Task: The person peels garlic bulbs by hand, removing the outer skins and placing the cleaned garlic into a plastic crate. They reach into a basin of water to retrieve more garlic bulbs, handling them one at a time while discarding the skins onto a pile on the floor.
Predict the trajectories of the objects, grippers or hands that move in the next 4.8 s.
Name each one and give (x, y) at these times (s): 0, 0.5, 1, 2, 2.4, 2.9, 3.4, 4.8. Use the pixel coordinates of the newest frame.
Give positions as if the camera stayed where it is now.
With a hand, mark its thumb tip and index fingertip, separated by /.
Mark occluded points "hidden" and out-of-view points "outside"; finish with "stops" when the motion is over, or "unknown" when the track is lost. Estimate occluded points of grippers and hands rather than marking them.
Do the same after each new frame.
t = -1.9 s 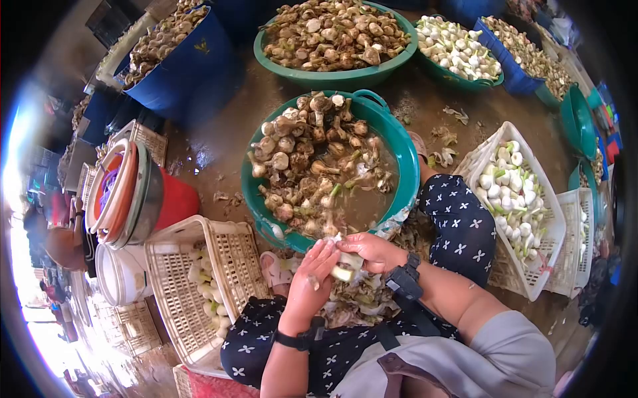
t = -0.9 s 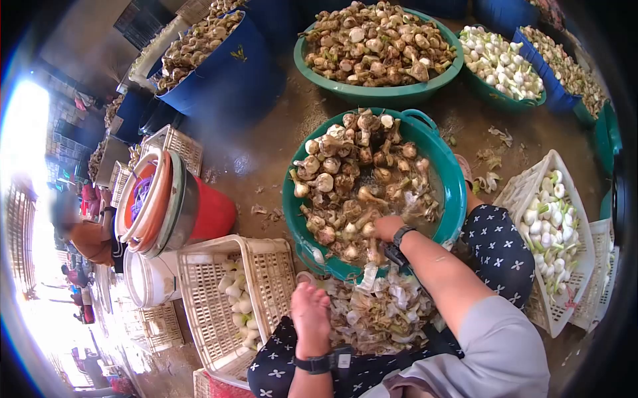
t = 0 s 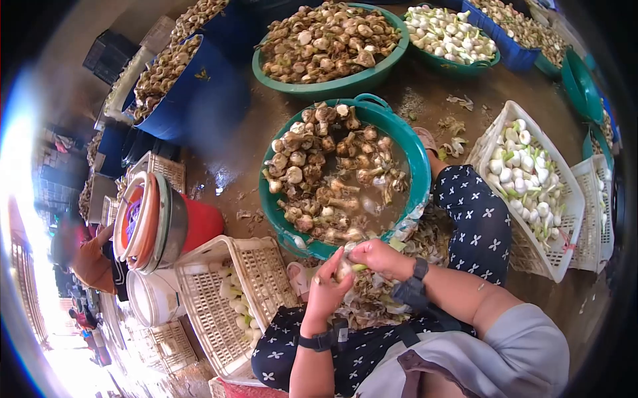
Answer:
garlic bulb with green stem: (344, 267) (308, 260) (401, 240) hidden hidden hidden hidden hidden
left hand: (349, 270)/(343, 249) (292, 259)/(297, 257) (296, 263)/(308, 251) (328, 243)/(326, 243) (318, 246)/(323, 247) (318, 256)/(326, 242) (323, 261)/(325, 249) unknown
right hand: (347, 254)/(352, 262) (361, 281)/(356, 276) (406, 207)/(370, 224) (364, 226)/(365, 222) (337, 252)/(343, 257) (343, 250)/(339, 258) (351, 247)/(342, 253) unknown

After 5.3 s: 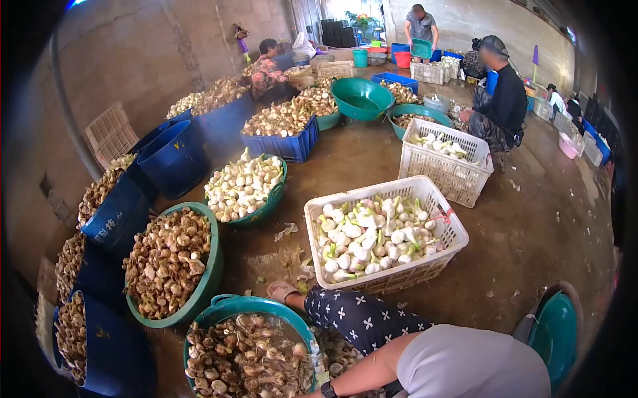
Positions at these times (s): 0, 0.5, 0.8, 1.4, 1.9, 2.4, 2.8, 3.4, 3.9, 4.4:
garlic bulb with green stem: hidden hidden hidden hidden (292, 378) outside outside outside outside outside

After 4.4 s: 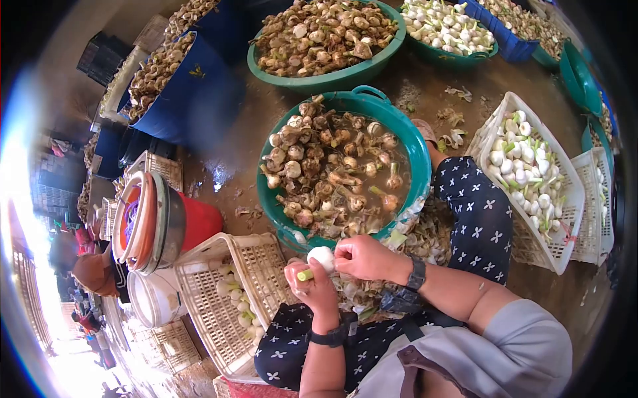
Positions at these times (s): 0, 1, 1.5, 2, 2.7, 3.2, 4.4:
garlic bulb with green stem: (320, 260) (294, 275) (200, 302) hidden hidden hidden hidden
garlic bulb with green stem: hidden hidden hidden (319, 241) (342, 257) (294, 254) hidden
left hand: (310, 258)/(311, 269) (284, 266)/(287, 264) (208, 327)/(216, 300) (306, 237)/(312, 231) (350, 261)/(337, 236) (279, 257)/(290, 248) (331, 237)/(331, 234)
right hand: (335, 261)/(344, 261) (307, 262)/(308, 263) (334, 230)/(338, 209) (333, 236)/(329, 227) (349, 236)/(350, 243) (381, 257)/(369, 254) (347, 258)/(355, 257)

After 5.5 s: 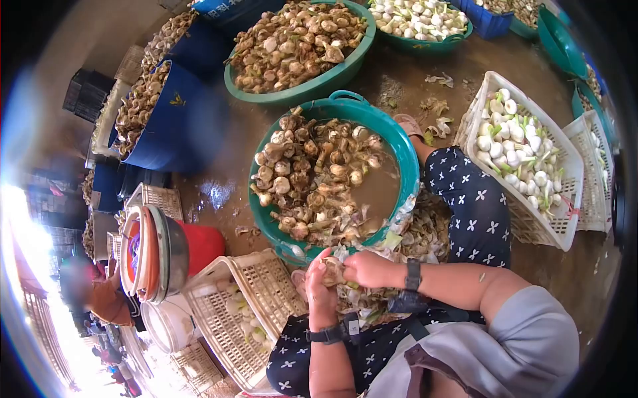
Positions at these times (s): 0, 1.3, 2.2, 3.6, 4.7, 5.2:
garlic bulb with green stem: (332, 271) (306, 278) (304, 281) (300, 282) hidden hidden
garlic bulb with green stem: hidden hidden hidden hidden (302, 256) (325, 269)
left hand: (322, 264)/(328, 247) (277, 278)/(286, 273) (278, 277)/(285, 271) (269, 283)/(291, 283) (296, 255)/(300, 247) (321, 264)/(316, 253)
right hand: (342, 268)/(348, 271) (349, 281)/(338, 263) (377, 293)/(376, 286) (340, 271)/(348, 269) (319, 251)/(316, 239) (341, 258)/(347, 262)

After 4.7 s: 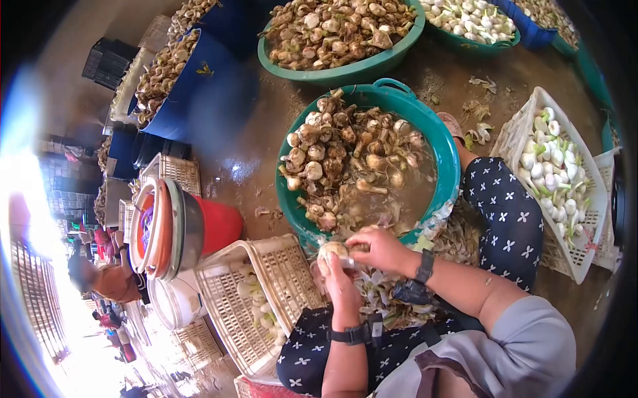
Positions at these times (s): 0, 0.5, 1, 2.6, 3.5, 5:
garlic bulb with green stem: (334, 255) (356, 270) (353, 275) (350, 288) (247, 318) hidden
left hand: (328, 253)/(332, 243) (356, 268)/(350, 253) (342, 269)/(351, 256) (327, 274)/(332, 277) (254, 327)/(261, 308) (378, 279)/(375, 261)
right hand: (354, 252)/(352, 238) (374, 260)/(378, 264) (368, 269)/(375, 271) (360, 285)/(355, 270) (349, 266)/(351, 262) (379, 246)/(373, 256)

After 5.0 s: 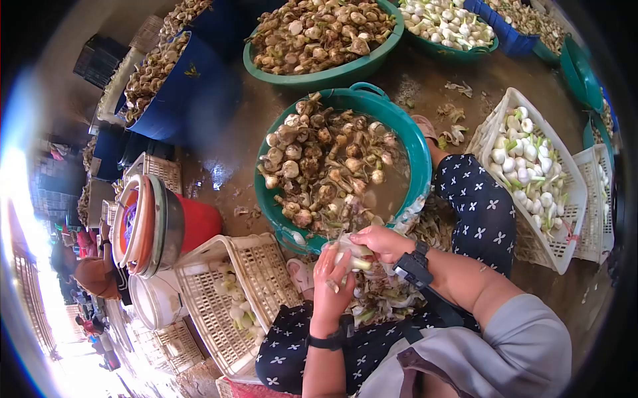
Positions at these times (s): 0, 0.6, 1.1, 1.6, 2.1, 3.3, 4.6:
garlic bulb with green stem: (347, 260) (226, 304) hidden hidden hidden hidden hidden
garlic bulb with green stem: hidden hidden hidden (335, 237) (332, 261) (308, 254) hidden
left hand: (350, 266)/(346, 248) (227, 321)/(231, 301) (303, 245)/(304, 245) (319, 240)/(324, 235) (323, 246)/(332, 249) (293, 256)/(301, 250) (325, 244)/(327, 243)
right hand: (350, 235)/(346, 246) (373, 276)/(375, 272) (332, 209)/(335, 208) (337, 204)/(332, 207) (341, 258)/(348, 256) (367, 253)/(356, 255) (337, 265)/(348, 262)

